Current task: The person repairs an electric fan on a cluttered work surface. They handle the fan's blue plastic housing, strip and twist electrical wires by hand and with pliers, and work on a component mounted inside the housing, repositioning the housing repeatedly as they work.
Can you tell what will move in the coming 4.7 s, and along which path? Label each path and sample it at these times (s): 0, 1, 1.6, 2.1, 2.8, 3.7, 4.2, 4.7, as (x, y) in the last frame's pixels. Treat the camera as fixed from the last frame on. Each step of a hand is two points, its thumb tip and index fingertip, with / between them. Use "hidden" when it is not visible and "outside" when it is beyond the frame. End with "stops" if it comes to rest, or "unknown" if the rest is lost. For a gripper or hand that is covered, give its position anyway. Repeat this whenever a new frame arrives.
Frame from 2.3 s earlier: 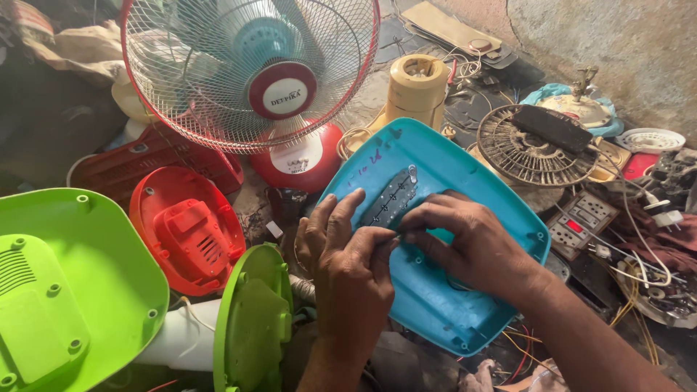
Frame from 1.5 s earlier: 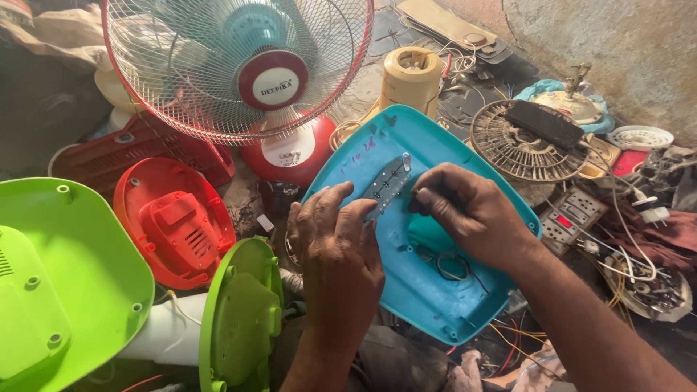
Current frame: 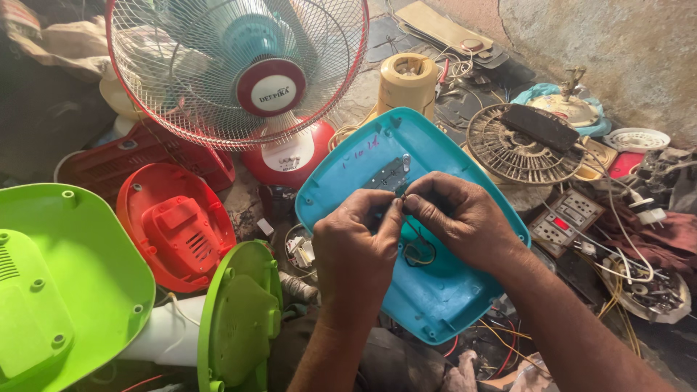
left hand: (398, 200)/(393, 197) (402, 210)/(382, 167) (405, 206)/(402, 191) (399, 206)/(396, 183) (407, 202)/(407, 192) (394, 204)/(396, 194) (395, 205)/(396, 199) (396, 206)/(396, 200)
right hand: (412, 204)/(409, 202) (415, 214)/(405, 201) (413, 202)/(407, 200) (426, 192)/(421, 194) (418, 195)/(421, 198) (419, 207)/(412, 183) (417, 211)/(413, 199) (420, 207)/(426, 216)

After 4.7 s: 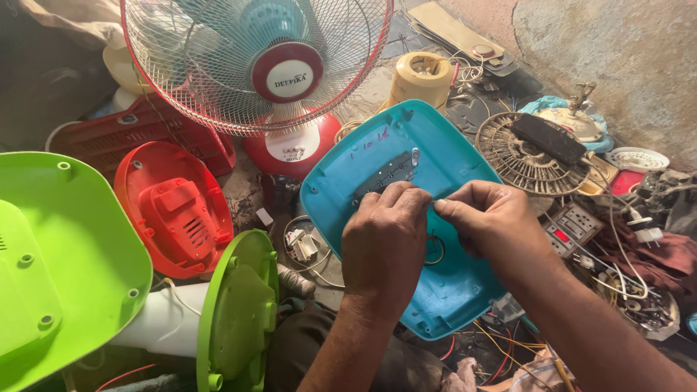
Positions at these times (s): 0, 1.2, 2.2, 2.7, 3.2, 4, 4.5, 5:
blue plastic fan housing: (417, 219) (417, 219) (417, 219) (417, 219) (417, 219) (417, 219) (417, 219) (457, 252)
thin black and yellow fan wires: (433, 243) (431, 242) (430, 243) (431, 243) (434, 245) (422, 247) (430, 250) (469, 254)
left hand: (424, 205)/(426, 199) (416, 212)/(421, 200) (414, 215)/(420, 200) (416, 213)/(422, 200) (421, 208)/(419, 198) (411, 194)/(412, 190) (414, 197)/(401, 177) (371, 181)/(366, 168)
right hand: (443, 208)/(447, 218) (456, 197)/(451, 215) (452, 216)/(448, 198) (454, 199)/(447, 214) (446, 212)/(445, 199) (419, 211)/(411, 193) (424, 208)/(417, 196) (481, 214)/(470, 208)

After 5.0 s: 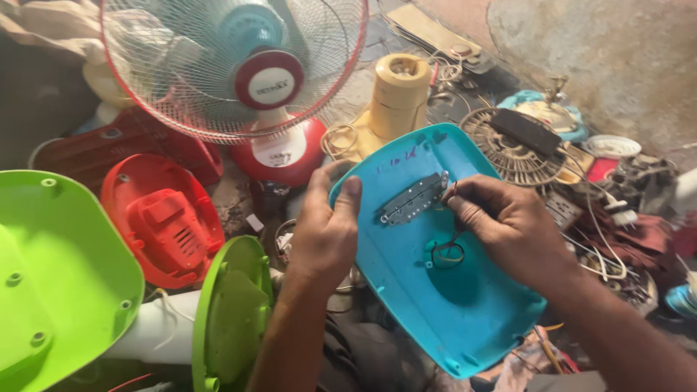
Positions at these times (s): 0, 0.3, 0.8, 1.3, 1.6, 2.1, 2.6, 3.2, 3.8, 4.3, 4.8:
blue plastic fan housing: (441, 245) (442, 211) (446, 208) (460, 241) (466, 249) (466, 244) (469, 238) (472, 235) (467, 233) (462, 231) (461, 232)
thin black and yellow fan wires: (449, 244) (459, 225) (453, 224) (462, 249) (462, 254) (461, 263) (466, 257) (466, 248) (463, 247) (461, 252) (459, 257)
left hand: (351, 180)/(347, 168) (364, 134)/(362, 128) (407, 185)/(408, 164) (421, 199)/(418, 201) (432, 218)/(423, 195) (410, 213)/(420, 194) (425, 210)/(423, 196) (435, 211)/(430, 206) (416, 196)/(409, 193) (413, 193)/(408, 188) (414, 193)/(410, 187)
right hand: (457, 206)/(447, 201) (451, 181)/(443, 172) (444, 173)/(444, 170) (457, 196)/(457, 186) (464, 206)/(455, 191) (458, 226)/(443, 208) (462, 215)/(452, 200) (455, 209)/(447, 202) (462, 204)/(447, 191) (458, 212)/(448, 197) (450, 223)/(443, 199)

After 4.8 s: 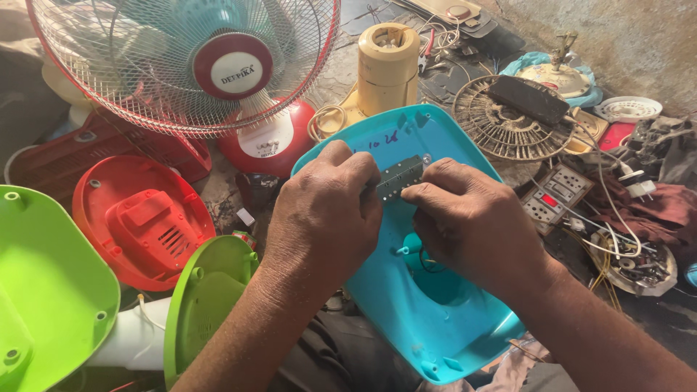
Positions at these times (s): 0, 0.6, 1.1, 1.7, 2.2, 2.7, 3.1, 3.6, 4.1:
blue plastic fan housing: (417, 238) (414, 235) (417, 236) (412, 233) (409, 232) (415, 235) (413, 234) (409, 227) (408, 227)
thin black and yellow fan wires: (429, 259) (431, 258) (432, 257) (422, 257) (425, 249) (430, 244) (429, 243) (429, 237) (422, 233)
left hand: (374, 190)/(368, 183) (372, 188)/(369, 180) (373, 189)/(369, 181) (370, 188)/(367, 178) (380, 188)/(377, 175) (393, 194)/(384, 193) (387, 195)/(381, 193) (381, 195)/(371, 172) (381, 201)/(399, 179)
right hand: (420, 220)/(408, 195) (419, 212)/(410, 189) (421, 217)/(409, 191) (414, 211)/(400, 182) (420, 204)/(412, 179) (416, 197)/(411, 189) (408, 194)/(408, 191) (423, 180)/(417, 170) (423, 177)/(416, 171)

